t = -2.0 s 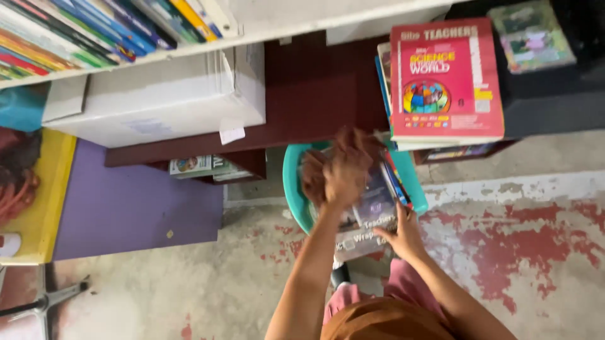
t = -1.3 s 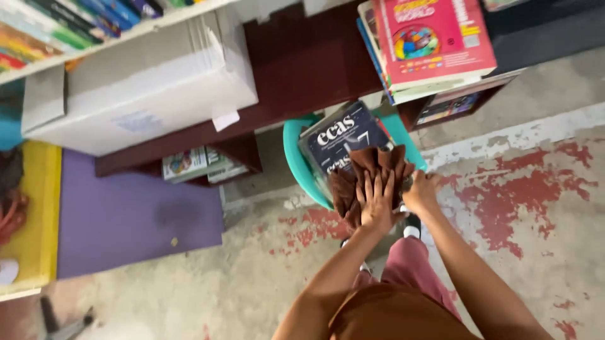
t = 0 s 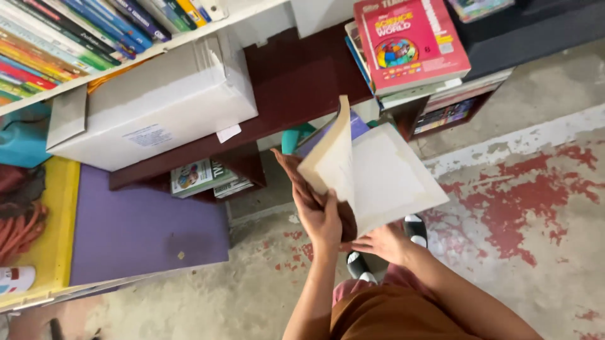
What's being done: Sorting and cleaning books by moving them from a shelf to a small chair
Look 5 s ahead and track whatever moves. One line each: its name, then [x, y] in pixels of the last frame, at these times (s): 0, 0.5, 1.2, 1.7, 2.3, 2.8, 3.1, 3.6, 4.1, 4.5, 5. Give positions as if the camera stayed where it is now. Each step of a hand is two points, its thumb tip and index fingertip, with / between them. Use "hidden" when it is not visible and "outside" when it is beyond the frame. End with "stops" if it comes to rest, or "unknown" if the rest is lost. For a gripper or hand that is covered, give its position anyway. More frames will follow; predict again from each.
brown cloth: [312, 194] [312, 204] [329, 150] [323, 143] [329, 172] [292, 155] [381, 134] [377, 154] [354, 161] [333, 204] [374, 98]
dark blue ecas 7 book: [364, 175] [360, 147] [368, 153] [368, 159] [348, 139] [361, 163] [355, 159] [359, 156] [357, 155] [369, 135] [413, 33]
left hand: [333, 194]/[302, 176] [317, 212]/[293, 187] [354, 152]/[342, 141] [352, 141]/[339, 128] [340, 178]/[319, 164] [291, 155]/[281, 149] [389, 153]/[389, 139] [378, 176]/[385, 156] [364, 176]/[358, 161] [340, 194]/[333, 175] [384, 80]/[369, 76]
right hand: [372, 221]/[357, 228] [379, 194]/[408, 148] [400, 175]/[413, 159] [396, 176]/[409, 161] [366, 176]/[346, 186] [377, 179]/[390, 178] [380, 183]/[390, 174] [391, 175]/[394, 177] [386, 172]/[391, 169] [402, 151]/[397, 136] [452, 40]/[456, 38]

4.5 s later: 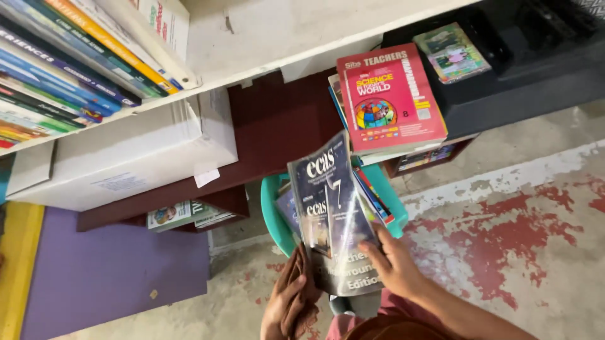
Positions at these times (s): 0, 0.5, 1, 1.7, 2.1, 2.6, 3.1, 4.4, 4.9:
brown cloth: [298, 288] [342, 172] [332, 211] [344, 238] [334, 263] [316, 235] [311, 224] [331, 194] [321, 272]
dark blue ecas 7 book: [336, 215] [383, 106] [388, 104] stops
purple and pink Character Formation book: [287, 208] [287, 208] [325, 209] [334, 223] [319, 208] [342, 217] [341, 221] [346, 226] [333, 230]
left hand: [305, 278]/[300, 253] [351, 158]/[339, 148] [365, 221]/[351, 202] [378, 281]/[361, 237] [339, 251]/[328, 237] [341, 246]/[331, 229] [340, 236]/[332, 215] [346, 202]/[345, 195] [342, 285]/[325, 269]
right hand: [363, 246]/[358, 228] [417, 121]/[421, 116] [373, 236]/[380, 218] [374, 244]/[384, 227] [354, 251]/[342, 259] [372, 247]/[385, 233] [372, 249]/[382, 234] [380, 247]/[389, 239] [372, 247]/[370, 228]

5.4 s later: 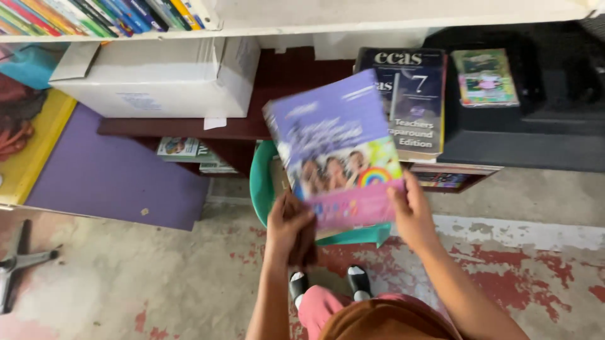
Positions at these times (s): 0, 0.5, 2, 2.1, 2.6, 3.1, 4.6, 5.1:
brown cloth: [301, 231] [311, 172] [313, 254] [312, 266] [319, 208] [315, 212] [275, 226] [300, 180]
purple and pink Character Formation book: [338, 153] [396, 103] stops
olive LEAPS TWE book: [281, 154] [281, 154] [301, 182] [295, 197] [315, 197] [316, 188] [325, 191] [334, 200]
left hand: [318, 213]/[294, 189] [309, 160]/[288, 143] [311, 230]/[298, 219] [304, 235]/[288, 226] [348, 215]/[344, 207] [341, 210]/[344, 204] [285, 218]/[276, 226] [321, 173]/[314, 160]
right hand: [386, 186]/[395, 169] [444, 143]/[461, 129] [329, 218]/[323, 223] [324, 222]/[322, 234] [344, 235]/[353, 212] [345, 228]/[356, 205] [346, 214]/[356, 190] [352, 219]/[365, 201]

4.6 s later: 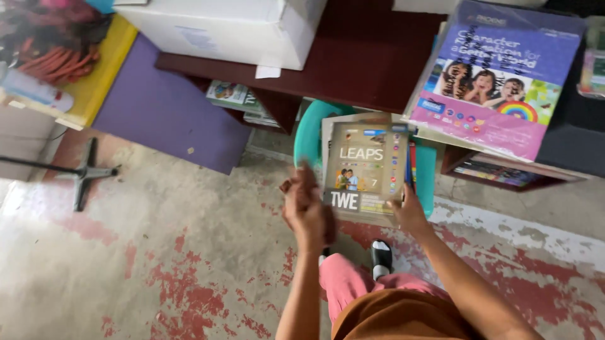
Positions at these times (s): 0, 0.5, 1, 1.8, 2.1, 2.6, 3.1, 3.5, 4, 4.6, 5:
brown cloth: [310, 200] [340, 156] [331, 236] [361, 148] [355, 164] [341, 152] [357, 191] [334, 251] [330, 198] [352, 193] [344, 250]
olive LEAPS TWE book: [365, 172] [372, 182] [332, 185] [485, 86] stops
cream Bagong Lakbay book: [365, 161] [365, 161] [365, 161] [365, 161] [365, 161] [353, 178] [350, 168] [333, 182] [349, 186] [359, 180] [335, 173]
left hand: [322, 194]/[311, 201] [364, 151]/[358, 136] [328, 219]/[313, 207] [358, 117]/[339, 86] [361, 156]/[345, 118] [356, 153]/[363, 141] [365, 228]/[371, 190] [328, 225]/[314, 210] [353, 222]/[348, 198] [377, 232]/[366, 198] [335, 212]/[327, 213]
right hand: [384, 200]/[400, 177] [389, 206]/[406, 189] [365, 213]/[365, 193] [527, 131]/[548, 115] [416, 199]/[425, 188] [376, 217]/[390, 212] [375, 207]/[384, 207] [354, 214]/[337, 226] [374, 223]/[382, 210] [385, 211]/[398, 206] [356, 207]/[347, 219]

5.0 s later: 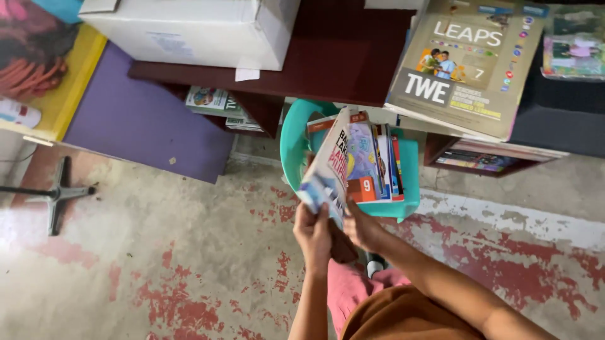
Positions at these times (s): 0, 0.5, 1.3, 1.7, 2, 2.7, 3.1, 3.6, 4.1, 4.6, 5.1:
brown cloth: [340, 244] [338, 184] [334, 250] [368, 153] [380, 127] [301, 225] [296, 218] [366, 124] [463, 49] [576, 139] [485, 135]
cream Bagong Lakbay book: [328, 168] [352, 175] [335, 182] [460, 97] [477, 58] [480, 62] stops
orange Mathematics 9 book: [357, 161] [357, 161] [357, 161] [357, 161] [357, 161] [345, 170] [336, 183] [472, 130] [491, 118] [507, 101] [539, 96]
left hand: [330, 206]/[321, 208] [357, 205]/[354, 182] [326, 224]/[315, 208] [381, 136]/[365, 98] [380, 111]/[387, 81] [295, 210]/[290, 187] [284, 205]/[283, 187] [382, 133]/[369, 85] [472, 69]/[469, 49] [552, 174]/outside [494, 135]/[481, 140]
right hand: [351, 201]/[343, 214] [376, 210]/[387, 196] [356, 217]/[356, 205] [487, 152]/[486, 138] [500, 104]/[517, 95] [366, 198]/[375, 195] [357, 212]/[365, 205] [531, 175]/[528, 161] [548, 152]/[550, 137] outside/[559, 134] [578, 145]/[571, 122]

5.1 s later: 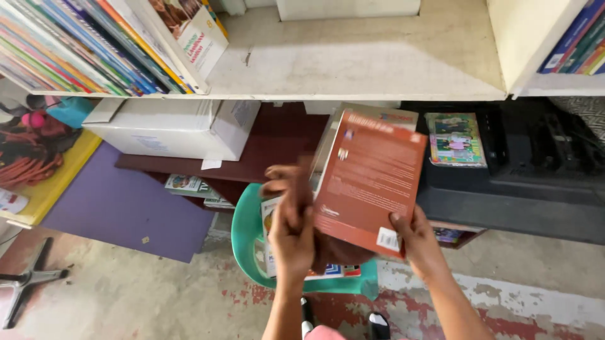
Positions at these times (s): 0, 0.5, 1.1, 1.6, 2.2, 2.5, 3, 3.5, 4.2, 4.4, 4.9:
brown cloth: [304, 212] [333, 147] [326, 179] [360, 214] [312, 233] [325, 214] [311, 217] [250, 256] [254, 227] [244, 232] [275, 279]
orange Mathematics 9 book: [369, 181] [372, 186] [376, 198] [369, 190] [351, 183] [363, 187] [362, 190] [254, 193] [273, 164] stops
white Mathematics book: [274, 236] [274, 236] [274, 236] [274, 236] [274, 236] [274, 236] [274, 236] [274, 236] [274, 236] [247, 205] [263, 241]
left hand: [312, 212]/[301, 215] [361, 151]/[363, 141] [360, 150]/[354, 137] [368, 243]/[389, 216] [266, 196]/[251, 184] [314, 185]/[317, 167] [326, 195]/[319, 167] [237, 236]/[235, 232] [249, 213]/[241, 207] [249, 214]/[238, 203] [284, 276]/[265, 262]
right hand: [395, 215]/[396, 198] [410, 213]/[417, 193] [402, 212]/[411, 191] [441, 219]/[399, 209] [399, 213]/[396, 208] [390, 204]/[397, 196] [389, 204]/[397, 196] [268, 221]/[287, 197] [297, 205]/[306, 192] [295, 234]/[311, 225] [309, 284]/[317, 267]

